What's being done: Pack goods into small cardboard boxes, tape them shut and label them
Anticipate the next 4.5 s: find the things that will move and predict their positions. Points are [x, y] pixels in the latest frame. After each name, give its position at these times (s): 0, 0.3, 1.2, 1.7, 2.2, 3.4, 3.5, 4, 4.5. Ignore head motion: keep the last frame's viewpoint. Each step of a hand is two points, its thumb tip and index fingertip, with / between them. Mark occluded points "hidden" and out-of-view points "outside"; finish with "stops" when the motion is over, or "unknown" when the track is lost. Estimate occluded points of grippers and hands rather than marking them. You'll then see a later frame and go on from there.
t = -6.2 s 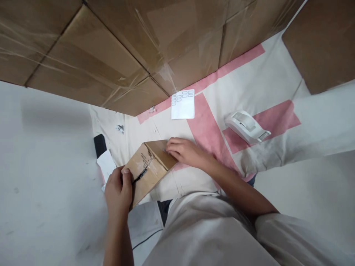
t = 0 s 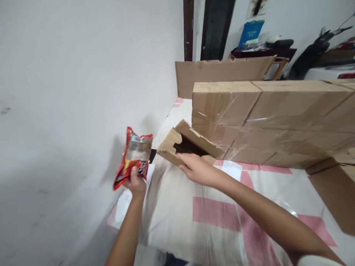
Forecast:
small cardboard box: [189, 146] [209, 219] [232, 233] [229, 222] [235, 211] [225, 196] [232, 199] [230, 200] [230, 200]
red snack bag: [135, 157] [155, 170] [240, 223] [233, 214] [239, 202] stops
right hand: [182, 167]/[176, 166] [214, 238]/[204, 232] [241, 263]/outside outside [294, 243]/[247, 214] [322, 235]/[312, 231] [323, 236]/[311, 232] [304, 226]/[311, 235] [311, 231]/[325, 249]

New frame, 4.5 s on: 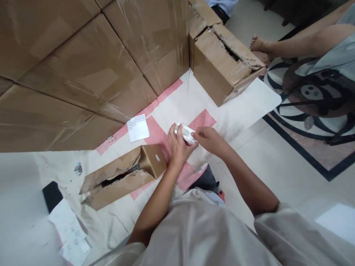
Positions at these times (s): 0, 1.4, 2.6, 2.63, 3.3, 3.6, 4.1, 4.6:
small cardboard box: [124, 175] [124, 175] [118, 175] [117, 175] [119, 178] [118, 179] [117, 178] [116, 182]
small white label sheet: [138, 128] [138, 128] [138, 128] [138, 128] [138, 128] [138, 128] [136, 128] [127, 134]
strip of clear tape: hidden [134, 215] [89, 182] [89, 182] [91, 183] [88, 189] stops
left hand: [196, 139]/[181, 124] [133, 220]/[134, 221] [96, 192]/[92, 186] [96, 192]/[91, 186] [91, 186]/[89, 177] [90, 193]/[86, 180] [97, 199]/[77, 184] [82, 217]/[54, 211]
right hand: [193, 133]/[201, 140] [142, 212]/[141, 214] [117, 186]/[109, 170] [117, 186]/[108, 170] [110, 174]/[104, 168] [138, 132]/[141, 129] [136, 128]/[143, 124] [124, 132]/[131, 131]

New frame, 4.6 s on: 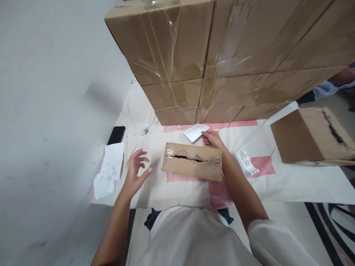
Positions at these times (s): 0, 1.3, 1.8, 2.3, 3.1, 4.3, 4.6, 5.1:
small white label sheet: [196, 133] [150, 190] [182, 150] [210, 135] [205, 132] stops
small label sticker: hidden [140, 179] [128, 182] [138, 174] [198, 180] [215, 185] [232, 168] [220, 166]
left hand: [151, 167]/[142, 150] [134, 183]/[138, 180] [122, 183]/[130, 184] [135, 175]/[138, 177] [194, 181]/[193, 179] [208, 185]/[207, 176] [194, 171]/[186, 165] [177, 157]/[169, 144]
right hand: [200, 131]/[204, 133] [150, 184]/[139, 189] [196, 144]/[191, 135] [215, 127]/[215, 128] [208, 193]/[204, 185] [222, 189]/[217, 186] [232, 170]/[231, 167] [224, 169]/[221, 165]

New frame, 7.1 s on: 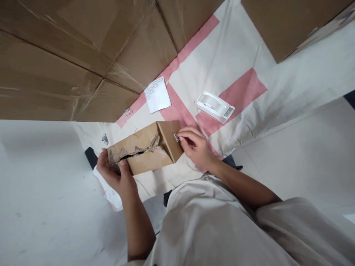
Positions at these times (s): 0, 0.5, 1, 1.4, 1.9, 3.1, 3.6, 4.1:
small cardboard box: [145, 148] [145, 148] [145, 148] [146, 148] [145, 147] [145, 148] [137, 153] outside
right hand: [183, 138]/[176, 138] [185, 134]/[178, 133] [184, 136]/[176, 134] [185, 135]/[178, 134] [182, 137]/[175, 138] [190, 137]/[184, 124] [173, 166]/[157, 124] unknown

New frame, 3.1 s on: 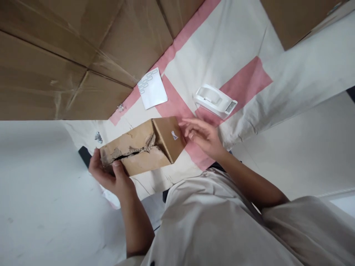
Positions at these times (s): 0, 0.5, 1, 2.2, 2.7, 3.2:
small cardboard box: [142, 146] [132, 153] outside hidden outside outside
right hand: [190, 134]/[182, 120] [172, 166]/[153, 121] unknown

